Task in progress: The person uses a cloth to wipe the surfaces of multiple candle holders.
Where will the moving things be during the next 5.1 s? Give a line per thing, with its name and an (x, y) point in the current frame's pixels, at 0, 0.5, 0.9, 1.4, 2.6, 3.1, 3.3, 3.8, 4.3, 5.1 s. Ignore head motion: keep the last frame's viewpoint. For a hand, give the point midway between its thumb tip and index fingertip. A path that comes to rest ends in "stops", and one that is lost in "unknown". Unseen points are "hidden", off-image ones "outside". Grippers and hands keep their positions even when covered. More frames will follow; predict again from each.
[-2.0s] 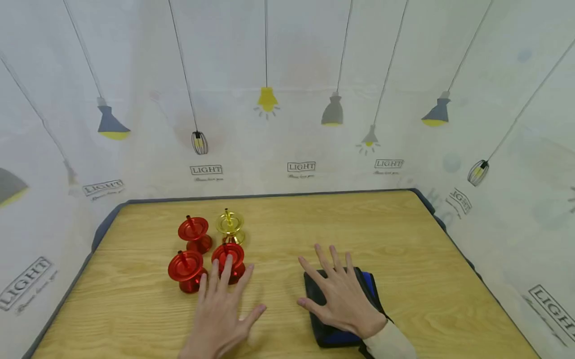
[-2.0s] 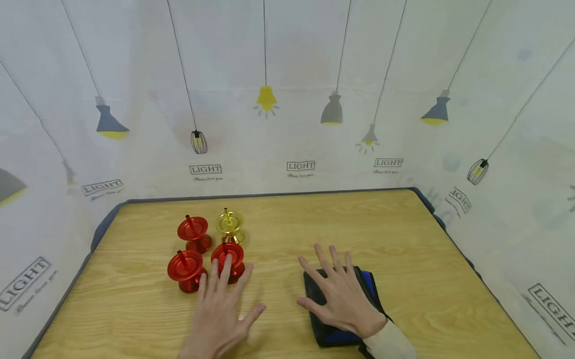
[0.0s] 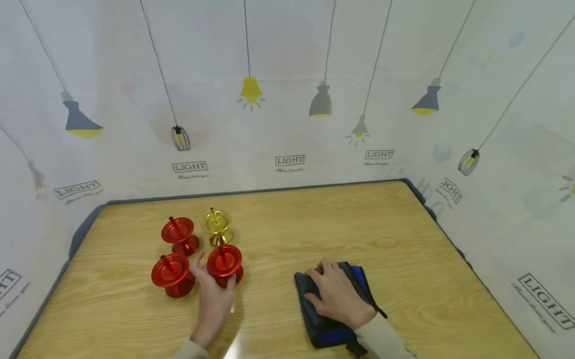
red metal candle holder: (226, 265) (243, 269) (257, 277) (260, 283) (265, 310) (263, 290) (263, 301) (267, 288) (268, 292) (272, 285)
gray and blue cloth: (333, 303) (323, 300) (287, 294) (292, 304) (297, 315) (293, 306) (294, 309) (295, 305) (299, 305) (297, 301)
left hand: (223, 260) (242, 262) (261, 266) (268, 277) (275, 292) (274, 286) (271, 286) (276, 284) (278, 286) (280, 281)
right hand: (304, 279) (300, 271) (294, 260) (291, 266) (288, 271) (288, 261) (287, 264) (291, 260) (292, 262) (295, 257)

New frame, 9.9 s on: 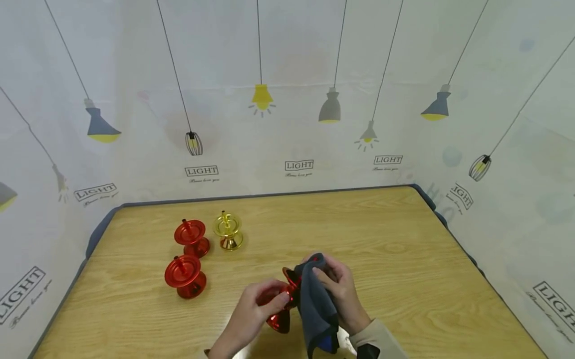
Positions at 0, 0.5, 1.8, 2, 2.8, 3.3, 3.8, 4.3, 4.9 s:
red metal candle holder: (284, 297) (281, 287) (283, 292) (285, 294) (285, 289) (284, 292) (287, 290) (287, 290) (294, 288)
gray and blue cloth: (317, 305) (308, 304) (314, 305) (314, 306) (310, 299) (311, 303) (309, 294) (311, 299) (316, 296)

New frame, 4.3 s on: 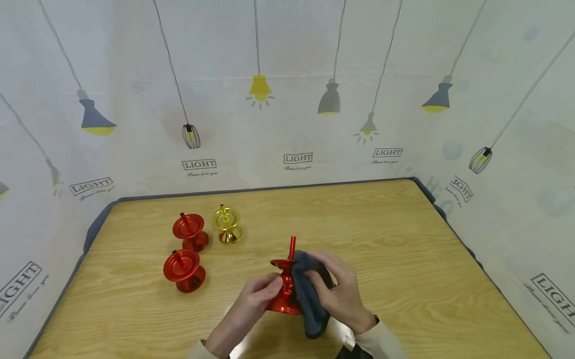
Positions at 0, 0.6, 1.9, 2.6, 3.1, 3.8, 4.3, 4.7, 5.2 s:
gray and blue cloth: (311, 293) (316, 290) (300, 289) (304, 291) (305, 286) (307, 287) (303, 296) (301, 285) (308, 291)

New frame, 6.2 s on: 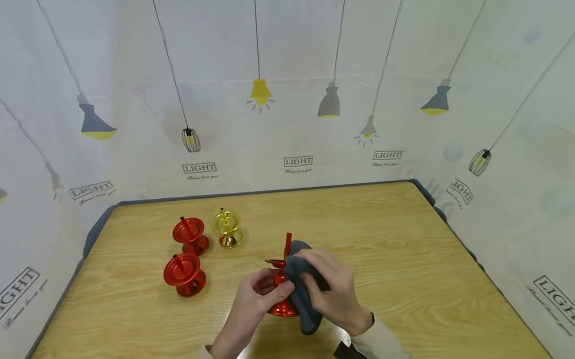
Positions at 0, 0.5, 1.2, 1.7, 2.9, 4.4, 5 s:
red metal candle holder: (284, 282) (287, 283) (288, 279) (280, 285) (291, 282) (265, 267) (286, 284)
gray and blue cloth: (304, 287) (310, 292) (311, 284) (308, 297) (312, 286) (324, 295) (309, 317)
left hand: (292, 271) (294, 272) (290, 268) (286, 273) (292, 273) (271, 260) (285, 271)
right hand: (298, 258) (303, 255) (307, 251) (304, 255) (305, 258) (329, 257) (309, 281)

